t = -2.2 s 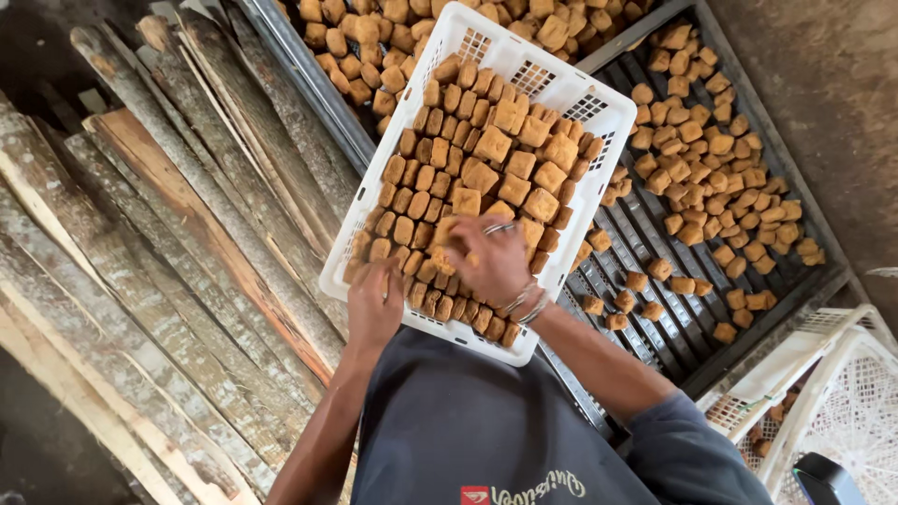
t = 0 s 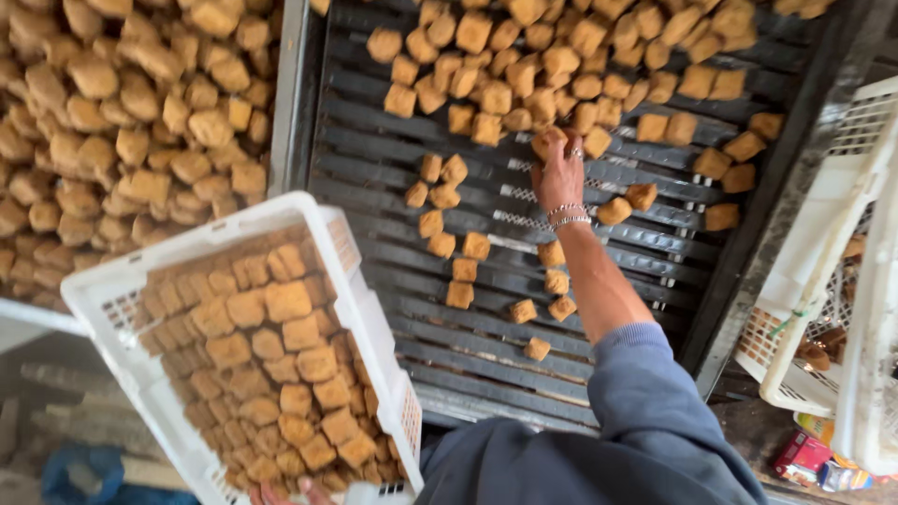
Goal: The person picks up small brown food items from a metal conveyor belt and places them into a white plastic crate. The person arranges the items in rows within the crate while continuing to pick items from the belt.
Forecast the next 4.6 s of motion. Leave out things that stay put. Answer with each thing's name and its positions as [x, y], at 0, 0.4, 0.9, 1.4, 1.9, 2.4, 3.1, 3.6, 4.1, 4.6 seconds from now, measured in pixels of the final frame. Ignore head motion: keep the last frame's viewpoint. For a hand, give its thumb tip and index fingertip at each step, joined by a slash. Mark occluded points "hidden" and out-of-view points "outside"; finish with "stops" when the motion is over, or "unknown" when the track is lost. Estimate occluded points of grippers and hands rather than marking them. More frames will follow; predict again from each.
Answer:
white plastic crate of fried tofu: [260, 362] [264, 354] [263, 367] [264, 366] [266, 368] [279, 384] [291, 382] [282, 447] [277, 451] [274, 444]
handful of fried tofu cubes: [551, 142] [474, 243] [446, 292] [437, 287] [433, 182] [430, 145] [225, 225] [196, 331] [226, 359] [242, 381]
left hand: [301, 467]/[264, 475] [305, 468]/[267, 474] [300, 487]/[265, 484] [304, 490]/[272, 484] [309, 476]/[278, 478] [312, 477]/[282, 481] [327, 483]/[290, 484] outside outside outside/[301, 499]
right hand: [542, 162]/[555, 132] [490, 251]/[479, 228] [456, 306]/[440, 287] [451, 311]/[428, 296] [433, 206]/[428, 175] [429, 165]/[428, 129] [242, 270]/[241, 202] [221, 337]/[177, 325] [257, 364]/[205, 373] [265, 389]/[227, 387]

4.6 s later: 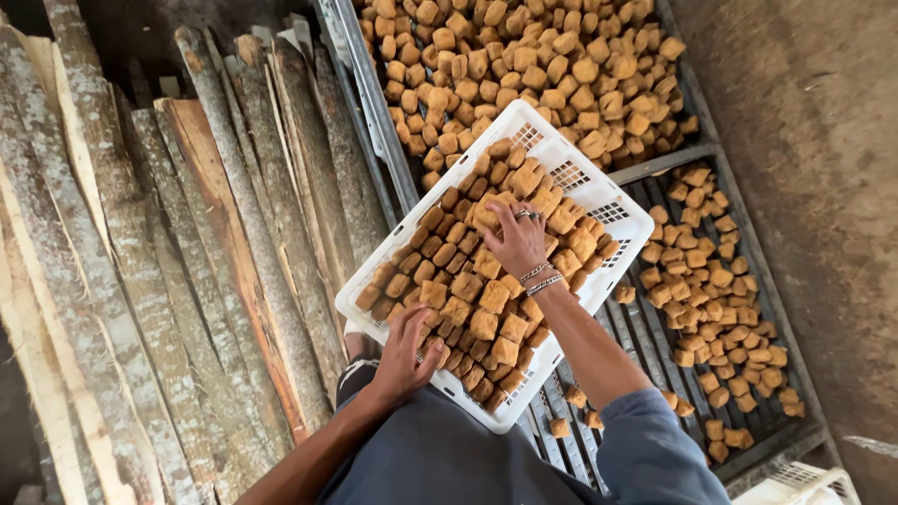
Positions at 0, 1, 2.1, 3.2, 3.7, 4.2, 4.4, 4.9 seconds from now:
white plastic crate of fried tofu: [495, 267] [509, 258] [550, 247] hidden hidden [524, 223] [514, 228] [541, 240]
handful of fried tofu cubes: [494, 213] [474, 244] hidden hidden hidden hidden hidden hidden
handful of fried tofu cubes: hidden hidden hidden [672, 375] [711, 417] [681, 388] [683, 396] [638, 341]
left hand: [438, 346]/[427, 312] [459, 297]/[444, 273] [445, 283]/[442, 264] unknown
right hand: [484, 233]/[488, 204] [461, 265]/[467, 246] [474, 305]/[479, 290] [709, 381]/[728, 383] [763, 414]/[780, 427] [718, 388]/[749, 395] [705, 390]/[735, 398] [661, 342]/[688, 353]

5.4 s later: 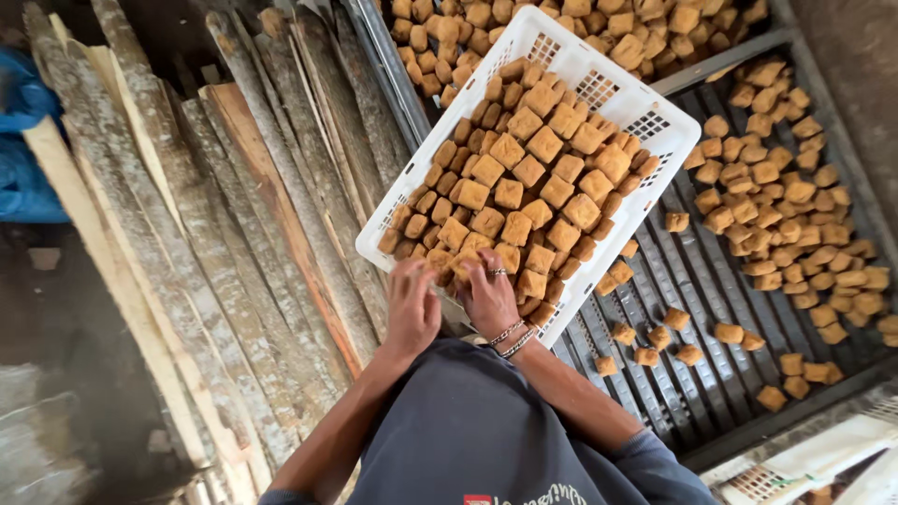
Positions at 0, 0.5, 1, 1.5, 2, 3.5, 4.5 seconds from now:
white plastic crate of fried tofu: [526, 182] [524, 175] [538, 162] [547, 155] [542, 151] [533, 185] [500, 107]
handful of fried tofu cubes: [470, 261] [516, 269] [503, 266] [519, 286] [511, 277] stops
left hand: [430, 292]/[431, 274] [472, 285]/[469, 267] [474, 272]/[476, 256] [538, 207]/[536, 196] [536, 212]/[533, 199] [424, 169]/[414, 186] [391, 123]/[386, 142]
right hand: [457, 285]/[464, 261] [501, 284]/[516, 265] [504, 281]/[512, 266] [538, 301]/[536, 279] [555, 192]/[555, 188] [634, 212]/[634, 223] [599, 104]/[595, 107]

